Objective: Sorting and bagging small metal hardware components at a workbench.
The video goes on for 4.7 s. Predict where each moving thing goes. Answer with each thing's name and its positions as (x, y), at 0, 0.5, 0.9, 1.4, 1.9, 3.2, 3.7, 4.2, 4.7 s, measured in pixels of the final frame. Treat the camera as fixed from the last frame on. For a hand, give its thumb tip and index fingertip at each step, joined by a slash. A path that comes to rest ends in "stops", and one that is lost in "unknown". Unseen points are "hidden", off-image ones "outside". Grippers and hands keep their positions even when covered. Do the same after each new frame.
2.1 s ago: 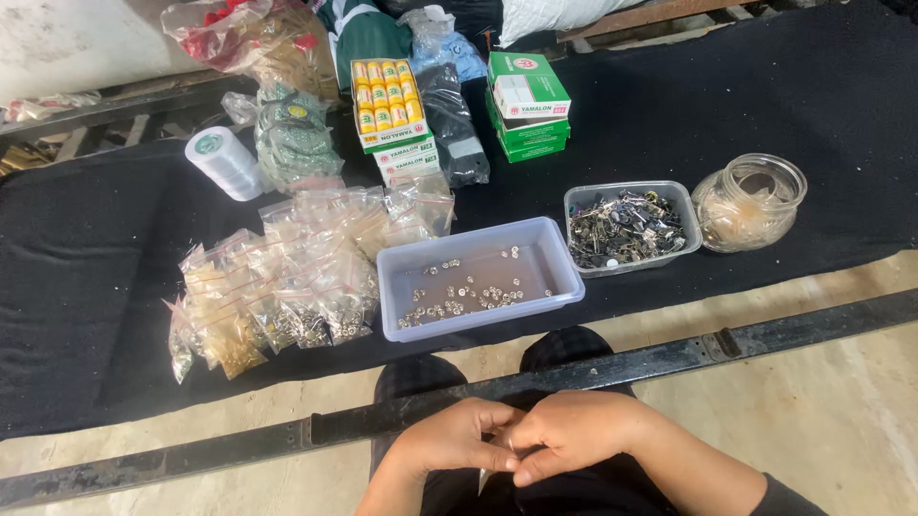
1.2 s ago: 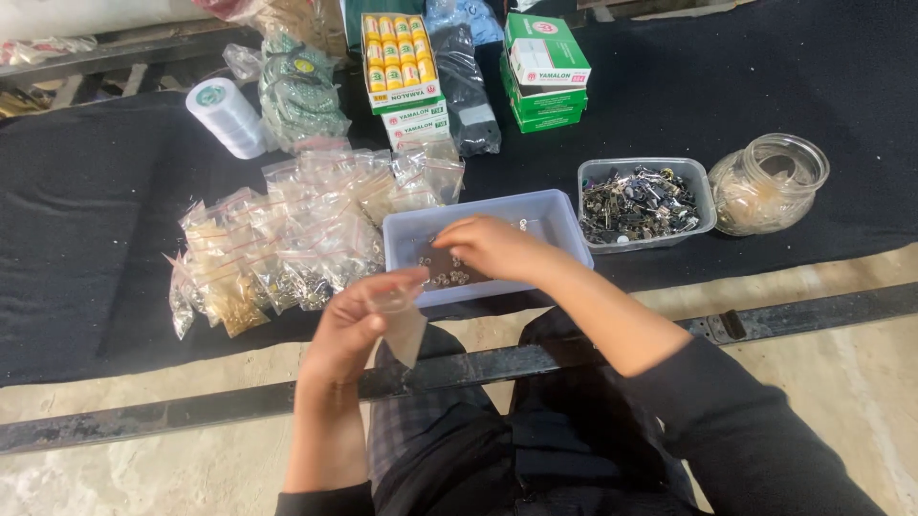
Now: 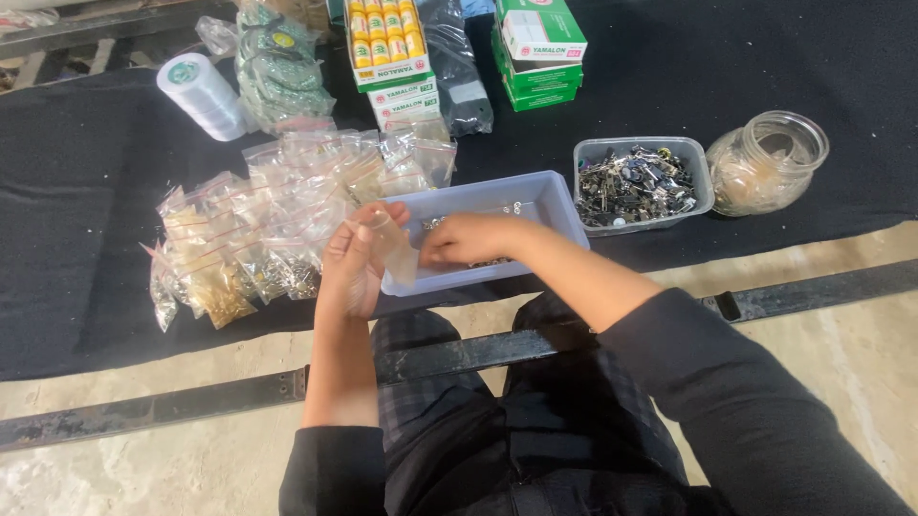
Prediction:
small clear zip bag: (392, 248) (366, 265) (399, 248) (406, 246) (416, 241) (449, 242) (453, 238) (449, 237) (436, 234)
left hand: (366, 228)/(379, 208) (333, 243)/(355, 218) (377, 223)/(393, 206) (394, 221)/(406, 207) (418, 215)/(420, 197) (464, 257)/(450, 217) (463, 256)/(449, 225) (468, 253)/(455, 230) (451, 231)/(431, 208)
right hand: (430, 258)/(426, 267) (404, 264)/(418, 287) (452, 237)/(467, 269) (478, 221)/(490, 266) (483, 212)/(479, 215) (492, 241)/(486, 233) (464, 231)/(459, 224) (457, 229)/(449, 225) (484, 204)/(476, 208)

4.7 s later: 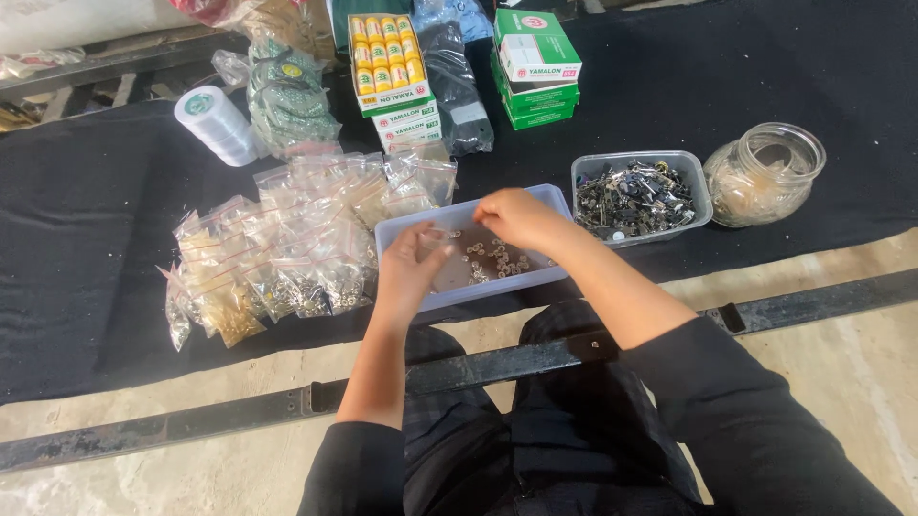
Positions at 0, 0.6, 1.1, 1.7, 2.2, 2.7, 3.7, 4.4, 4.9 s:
small clear zip bag: (438, 251) (404, 247) (395, 241) (378, 238) (380, 238) (386, 235) (395, 238) (427, 246) (447, 253)
left hand: (452, 248)/(433, 225) (415, 237)/(393, 216) (412, 238)/(388, 215) (382, 234)/(364, 217) (388, 233)/(369, 216) (404, 236)/(382, 216) (408, 239)/(388, 216) (449, 249)/(427, 221) (464, 262)/(448, 232)
right hand: (486, 220)/(478, 224) (449, 271)/(428, 268) (469, 265)/(465, 272) (409, 298)/(405, 304) (459, 296)/(457, 294) (483, 268)/(470, 271) (467, 288)/(471, 287) (500, 284)/(490, 283) (478, 241)/(467, 233)

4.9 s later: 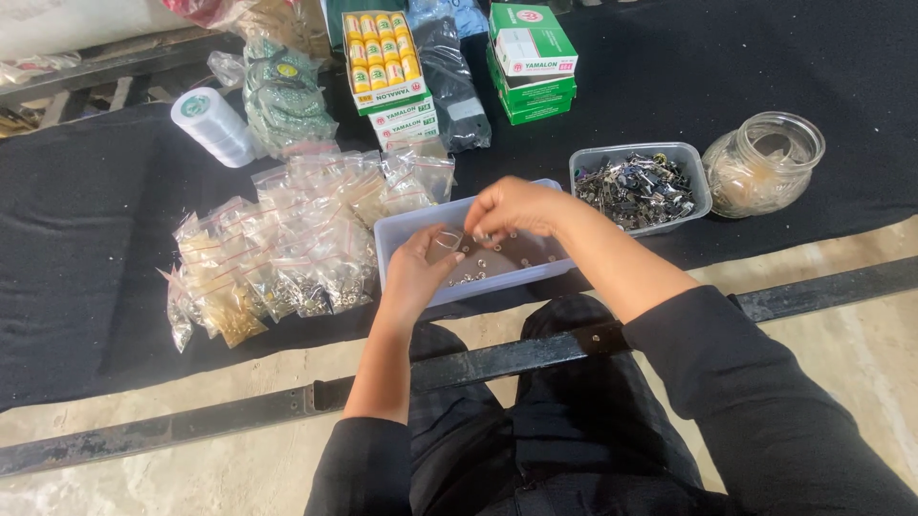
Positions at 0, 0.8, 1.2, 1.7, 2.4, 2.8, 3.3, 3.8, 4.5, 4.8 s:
small clear zip bag: (446, 248) (445, 244) (440, 241) (424, 238) (422, 239) (424, 237) (427, 239) stops
pinch of small silver metal fasteners: (488, 238) (450, 231) hidden hidden hidden hidden hidden hidden hidden hidden
left hand: (464, 256)/(447, 227) (466, 253)/(449, 241) (462, 251)/(444, 229) (444, 240)/(421, 217) (440, 239)/(420, 220) (444, 238)/(423, 218) (449, 240)/(427, 219) (456, 249)/(434, 224) (456, 249)/(438, 241) (453, 250)/(439, 235)
right hand: (477, 236)/(466, 227) (443, 225)/(435, 220) (453, 214)/(443, 211) (468, 279)/(463, 279) (505, 263)/(502, 263) (497, 276)/(500, 274) (497, 281)/(487, 276) (455, 229)/(451, 218) (432, 226)/(424, 224) (433, 227)/(425, 228)

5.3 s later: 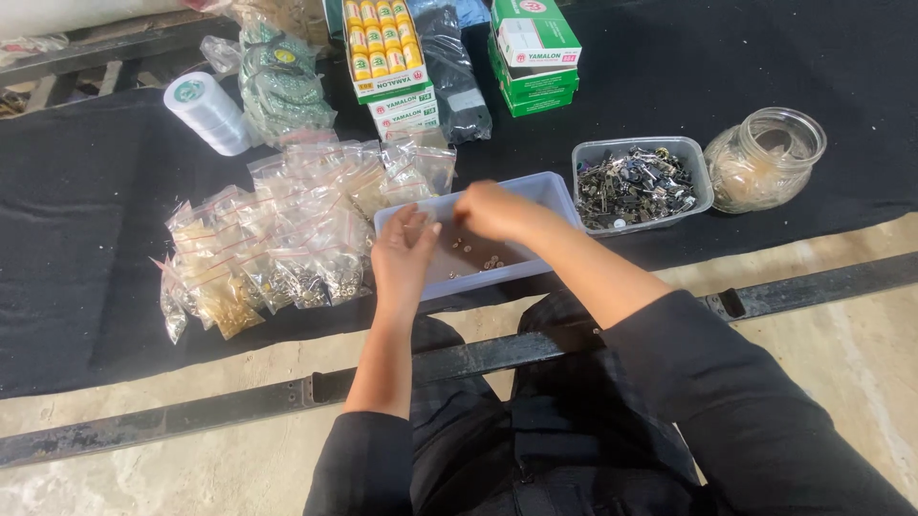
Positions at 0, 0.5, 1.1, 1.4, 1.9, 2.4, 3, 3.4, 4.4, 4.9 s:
small clear zip bag: (420, 226) (411, 229) (413, 226) (414, 224) (424, 232) (438, 231) (436, 234) (435, 245) (475, 240) (482, 286)
left hand: (438, 230)/(418, 209) (424, 225)/(399, 204) (428, 225)/(404, 204) (428, 225)/(405, 205) (445, 232)/(422, 210) (460, 240)/(437, 216) (456, 240)/(438, 217) (424, 224)/(413, 189) (514, 268)/(515, 273) (536, 304)/(525, 274)
right hand: (466, 221)/(456, 226) (450, 285)/(441, 285) (504, 271)/(516, 259) (502, 270)/(501, 268) (485, 263)/(477, 257) (447, 215)/(440, 208) (439, 215)/(435, 214) (453, 202)/(427, 183) (483, 206)/(481, 207) (504, 284)/(485, 275)

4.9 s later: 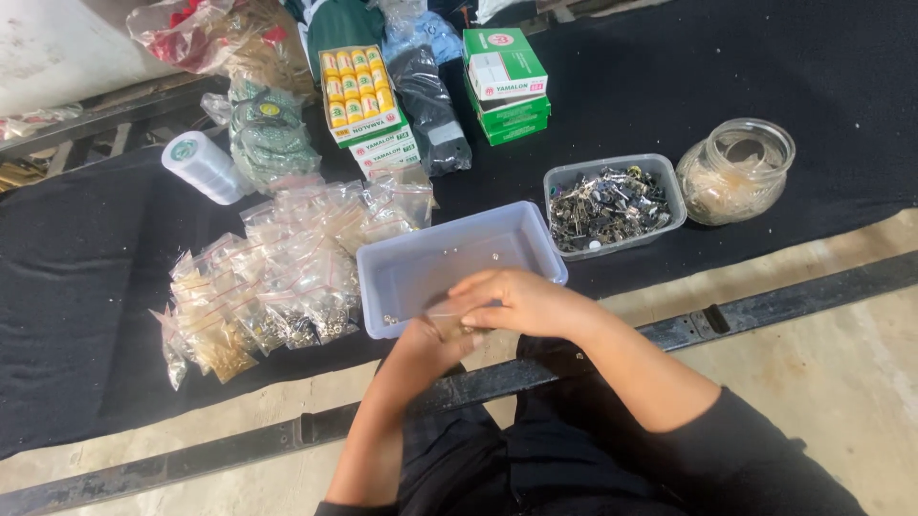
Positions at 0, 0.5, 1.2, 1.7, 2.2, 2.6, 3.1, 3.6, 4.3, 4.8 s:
small clear zip bag: (450, 320) (476, 186) (422, 194) stops
small clear zip bag: hidden hidden hidden hidden hidden hidden hidden hidden (589, 168) (446, 349)
left hand: (503, 334)/(493, 304) (360, 364)/(312, 333) (352, 360)/(320, 330) (362, 358)/(326, 328) (364, 360)/(328, 329) (362, 361)/(326, 329) (362, 363)/(325, 333) (361, 361)/(325, 331) (435, 334)/(441, 288) (427, 321)/(455, 300)
right hand: (468, 318)/(450, 310) (488, 184)/(469, 182) (432, 186)/(435, 163) (462, 210)/(453, 215) (500, 259)/(487, 258) (702, 141)/(735, 154) (696, 180)/(718, 188) (714, 167)/(721, 144) (583, 210)/(576, 203) (481, 397)/(474, 389)

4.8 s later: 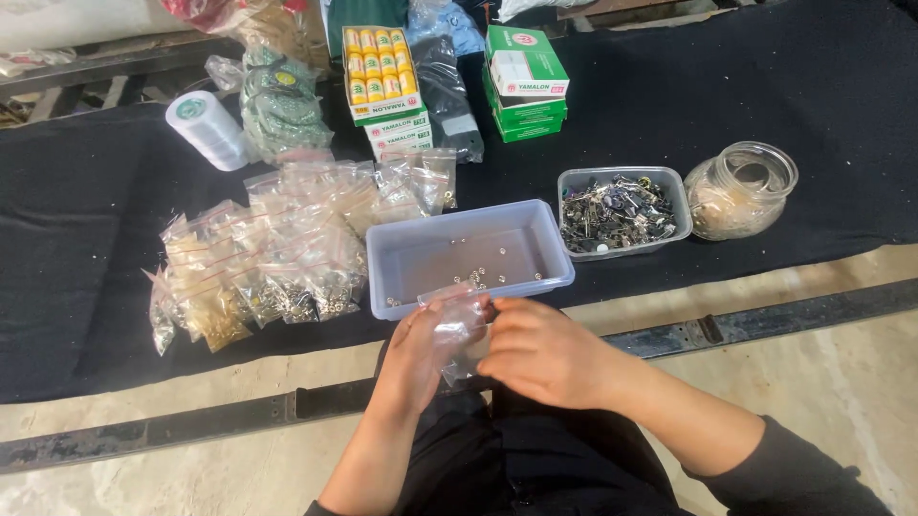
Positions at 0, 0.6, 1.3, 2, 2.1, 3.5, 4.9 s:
small clear zip bag: (458, 331) (462, 326) (489, 390) (458, 370) (428, 326) (400, 288) (393, 286)
left hand: (440, 302)/(466, 285) (473, 319)/(476, 307) (506, 381)/(487, 389) (473, 386)/(480, 348) (443, 330)/(443, 289) (409, 284)/(404, 254) (395, 278)/(393, 250)
right hand: (492, 379)/(484, 372) (489, 325)/(480, 317) (504, 398)/(521, 399) (490, 324)/(486, 334) (480, 241)/(470, 244) (472, 253)/(461, 255) (477, 287)/(470, 290)

